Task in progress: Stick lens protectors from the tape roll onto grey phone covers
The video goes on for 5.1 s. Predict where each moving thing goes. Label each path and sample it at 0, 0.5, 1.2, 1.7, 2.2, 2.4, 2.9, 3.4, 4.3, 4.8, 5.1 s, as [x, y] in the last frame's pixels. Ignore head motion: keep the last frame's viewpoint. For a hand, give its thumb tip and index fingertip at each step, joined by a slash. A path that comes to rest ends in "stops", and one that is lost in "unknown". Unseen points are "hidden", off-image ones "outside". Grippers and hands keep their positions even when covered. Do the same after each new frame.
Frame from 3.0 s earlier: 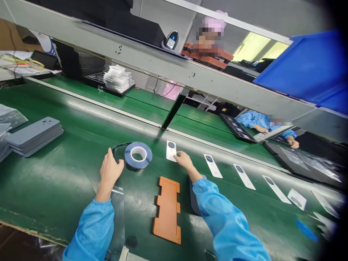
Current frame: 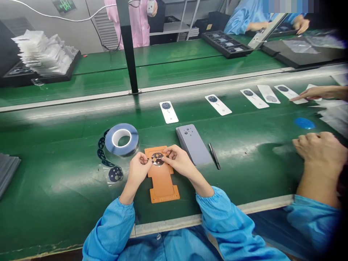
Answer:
phone cover, grey inside with white back: [196, 144] [196, 144] [196, 144] [196, 144] [188, 159] [163, 169] [162, 174] [162, 174] [150, 167] [154, 116] [161, 114]
round black lens protector: [158, 159] [158, 159] [158, 159] [158, 160] [158, 160] [158, 160] hidden hidden [146, 153] [153, 110] [159, 108]
left hand: [151, 160]/[146, 162] [151, 160]/[147, 162] [151, 162]/[147, 162] [148, 165]/[146, 164] [150, 163]/[149, 166] [154, 174]/[149, 166] [155, 177]/[147, 172] [154, 176]/[148, 173] [135, 155]/[140, 155] [104, 173]/[101, 170] [109, 176]/[115, 178]
right hand: [163, 158]/[163, 154] [163, 156]/[165, 153] [163, 158]/[164, 154] [187, 137]/[187, 123] [186, 139]/[185, 129] [160, 157]/[158, 149] [158, 163]/[153, 154] [156, 170]/[151, 162] [155, 172]/[151, 158] [157, 119]/[156, 115] [143, 137]/[142, 136]

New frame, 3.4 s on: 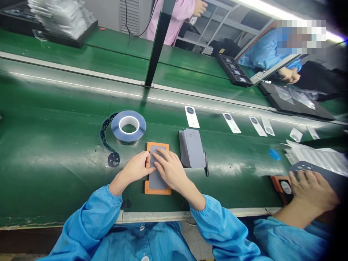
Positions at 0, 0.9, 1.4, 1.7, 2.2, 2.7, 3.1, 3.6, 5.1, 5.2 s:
phone cover, grey inside with white back: [158, 168] [146, 161] [159, 112] [187, 117] stops
round black lens protector: hidden [145, 146] [158, 105] [186, 110] stops
round black lens protector: [114, 159] [114, 159] [114, 159] [119, 162] [121, 168] [158, 152] [158, 153] stops
left hand: [153, 168]/[149, 164] [144, 144]/[145, 145] [107, 154]/[102, 151] [112, 157]/[115, 162] [113, 156]/[110, 158] [151, 153]/[149, 152] [152, 153]/[150, 152] [152, 153]/[150, 152] [149, 157]/[150, 154] [149, 157]/[148, 155]
right hand: [157, 163]/[153, 155] [158, 165]/[156, 151] [166, 116]/[165, 112] [152, 129]/[150, 127] [134, 165]/[130, 166] [164, 151]/[161, 149] [164, 152]/[162, 151] [165, 153]/[163, 151] [195, 137]/[196, 126] [196, 136]/[195, 127]

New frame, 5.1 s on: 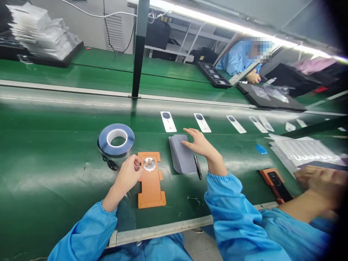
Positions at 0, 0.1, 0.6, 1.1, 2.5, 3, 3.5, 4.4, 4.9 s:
phone cover, grey inside with white back: [185, 154] [185, 154] [152, 174] [145, 181] [135, 181] [148, 121] [170, 121] stops
round black lens protector: [150, 164] [150, 164] [150, 164] hidden [136, 163] [147, 115] [168, 115] stops
round black lens protector: hidden hidden hidden hidden hidden hidden hidden [108, 172] [141, 169]
left hand: [140, 168]/[140, 166] [139, 168]/[138, 166] [141, 166]/[140, 162] [143, 177]/[143, 166] [137, 160]/[139, 159] unknown
right hand: [183, 142]/[182, 132] [183, 141]/[182, 133] [165, 159]/[164, 147] [154, 166]/[150, 156] [149, 182]/[146, 165] [157, 124]/[156, 120] [139, 140]/[139, 137] [111, 175]/[106, 163] [140, 166]/[142, 169]

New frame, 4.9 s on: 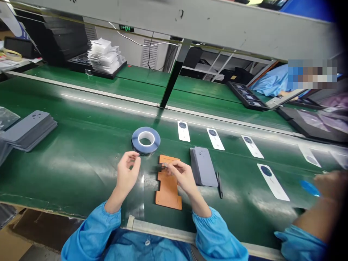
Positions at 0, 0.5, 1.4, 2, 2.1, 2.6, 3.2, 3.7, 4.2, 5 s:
phone cover, grey inside with white back: [206, 166] [206, 166] [206, 166] [206, 166] [206, 166] [206, 166] [206, 166] [207, 167] [175, 172] [170, 180]
left hand: [140, 159]/[139, 155] [163, 164]/[162, 162] [165, 165]/[163, 163] [166, 166]/[164, 164] [166, 166]/[164, 164] [165, 166]/[164, 164] [164, 167]/[163, 165] [161, 167]/[160, 166] [168, 164]/[160, 167] [166, 183]/[160, 175]
right hand: [166, 165]/[166, 168] [174, 168]/[176, 168] [175, 167]/[177, 167] [177, 166]/[179, 168] [177, 166]/[179, 167] [177, 166]/[179, 165] [178, 166]/[179, 167] [206, 154]/[204, 146] [183, 163]/[183, 154] [174, 172]/[171, 159]

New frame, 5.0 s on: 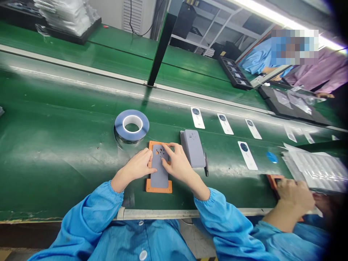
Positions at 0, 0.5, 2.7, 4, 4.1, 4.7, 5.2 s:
phone cover, grey inside with white back: [160, 166] [159, 167] [171, 111] stops
round black lens protector: hidden hidden hidden [118, 161] [119, 160] [123, 163] [155, 164]
blue tape roll with white core: [132, 125] [132, 125] [132, 125] [132, 125] [132, 125] [132, 125] [126, 115]
right hand: [164, 158]/[161, 145] [163, 162]/[156, 151] [130, 151]/[127, 149] [121, 161]/[119, 156] [121, 161]/[119, 153] [128, 166]/[127, 165] [162, 165]/[160, 164]

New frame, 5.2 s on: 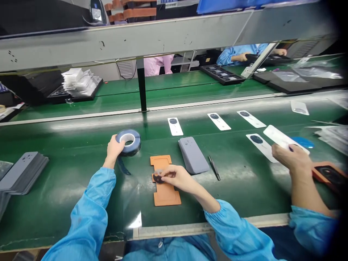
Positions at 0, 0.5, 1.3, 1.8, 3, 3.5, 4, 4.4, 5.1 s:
phone cover, grey inside with white back: [195, 155] [195, 155] [195, 155] [195, 155] [196, 154] [169, 173] [164, 180] [164, 181] [157, 180]
round black lens protector: [158, 178] [162, 165] [162, 167] [163, 167] [162, 168] [162, 168] hidden hidden hidden
left hand: [124, 141]/[118, 135] [150, 158]/[150, 159] [156, 165]/[154, 164] [155, 166]/[153, 164] [154, 171]/[152, 166] [156, 175]/[153, 163] [159, 183]/[153, 164] [157, 182]/[153, 164] [150, 166]/[152, 168]
right hand: [162, 177]/[160, 177] [167, 166]/[162, 162] [167, 165]/[159, 163] [167, 164]/[163, 161] [188, 142]/[188, 136] [165, 160]/[164, 157] [161, 167]/[158, 159] [158, 177]/[152, 167] [165, 184]/[160, 174]

